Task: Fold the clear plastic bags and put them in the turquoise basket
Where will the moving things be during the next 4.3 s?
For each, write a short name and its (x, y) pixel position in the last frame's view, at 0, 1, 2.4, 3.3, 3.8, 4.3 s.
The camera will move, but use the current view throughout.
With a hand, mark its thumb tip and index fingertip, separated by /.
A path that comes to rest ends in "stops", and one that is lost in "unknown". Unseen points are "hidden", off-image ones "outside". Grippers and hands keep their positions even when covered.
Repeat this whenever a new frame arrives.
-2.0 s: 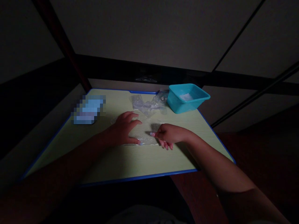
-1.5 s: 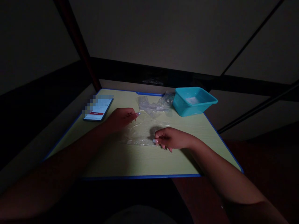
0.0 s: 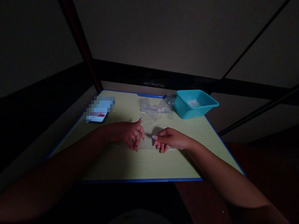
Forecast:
left hand: (144, 119)/(143, 139) (139, 123)/(135, 147) (128, 102)/(137, 109) (131, 101)/(141, 112) (130, 100)/(140, 110) (139, 107)/(144, 121)
right hand: (150, 138)/(155, 147) (154, 130)/(162, 150) (159, 127)/(164, 127) (159, 126)/(158, 128) (153, 134)/(150, 129) (162, 122)/(158, 120)

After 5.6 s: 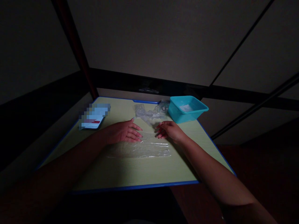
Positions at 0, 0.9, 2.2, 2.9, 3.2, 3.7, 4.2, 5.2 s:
left hand: (135, 119)/(141, 130) (133, 115)/(141, 126) (136, 122)/(138, 131) (129, 112)/(132, 120) (128, 111)/(129, 118) (125, 111)/(127, 117) (135, 127)/(133, 126) (137, 139)/(135, 132)
right hand: (157, 123)/(157, 128) (159, 122)/(154, 127) (154, 138)/(156, 134) (153, 136)/(156, 135) (152, 139)/(156, 136) (153, 139)/(156, 137) (152, 136)/(156, 136) (154, 134)/(156, 135)

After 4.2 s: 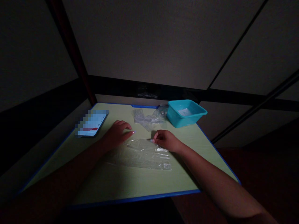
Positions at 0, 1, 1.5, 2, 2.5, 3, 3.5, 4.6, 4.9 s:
clear plastic bag: (139, 154) (141, 150) (143, 146) stops
left hand: (133, 133)/(131, 132) (136, 146)/(133, 138) (133, 134)/(130, 131) (129, 131)/(127, 132) (132, 127)/(129, 130) (133, 133)/(132, 130) (130, 135)/(130, 133) (132, 130)/(132, 133) (129, 128)/(130, 131)
right hand: (151, 142)/(155, 141) (153, 140)/(155, 141) (156, 136)/(158, 138) (155, 139)/(158, 139) (156, 138)/(160, 139) (158, 139)/(160, 139) (160, 138)/(157, 138) (156, 141)/(155, 141) (157, 138)/(156, 139)

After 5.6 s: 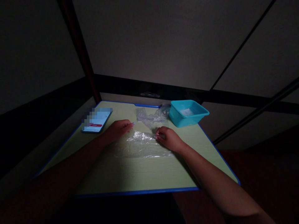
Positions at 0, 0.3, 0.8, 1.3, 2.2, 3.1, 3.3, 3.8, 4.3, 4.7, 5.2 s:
left hand: (133, 124)/(131, 131) (136, 128)/(132, 133) (136, 129)/(126, 134) (137, 131)/(127, 136) (138, 139)/(136, 136) (137, 136)/(134, 135) (138, 135)/(135, 134) (137, 138)/(134, 134) (138, 139)/(134, 136) (137, 136)/(130, 134) (136, 128)/(131, 133)
right hand: (157, 137)/(156, 137) (157, 137)/(157, 137) (159, 135)/(158, 136) (157, 137)/(157, 138) (154, 139)/(156, 140) (152, 142)/(154, 140) (152, 141)/(154, 139) (155, 137)/(156, 137) stops

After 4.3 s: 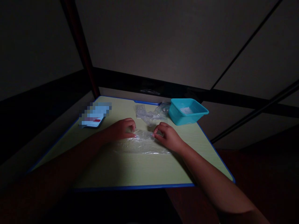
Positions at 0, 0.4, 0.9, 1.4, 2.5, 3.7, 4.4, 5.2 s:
clear plastic bag: (143, 142) (142, 142) (142, 142) (141, 144) (138, 146) (142, 147) (142, 147) (145, 147)
left hand: (137, 136)/(133, 132) (135, 133)/(129, 130) (135, 125)/(130, 130) (134, 122)/(127, 132) (130, 115)/(124, 130) (143, 143)/(143, 139) (142, 155)/(142, 145) (144, 152)/(139, 142)
right hand: (153, 135)/(154, 135) (153, 135)/(154, 135) (154, 135)/(154, 137) (152, 141)/(153, 142) (150, 148)/(152, 148) (151, 153)/(150, 151) (152, 152)/(151, 154) (153, 146)/(152, 148)

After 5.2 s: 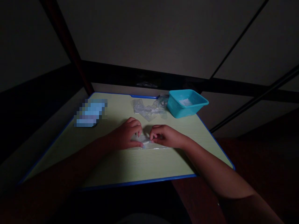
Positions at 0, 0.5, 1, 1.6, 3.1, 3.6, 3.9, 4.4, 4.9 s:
left hand: (144, 147)/(139, 137) (139, 152)/(133, 139) (142, 150)/(145, 135) (142, 149)/(150, 133) (140, 150)/(146, 130) (139, 150)/(144, 129) (141, 149)/(148, 135) (140, 149)/(148, 139) (139, 148)/(147, 139)
right hand: (153, 141)/(152, 142) (152, 149)/(151, 150) (155, 152)/(158, 147) (160, 155)/(158, 148) (163, 147)/(157, 151) (163, 146)/(159, 149) (163, 147)/(159, 151) stops

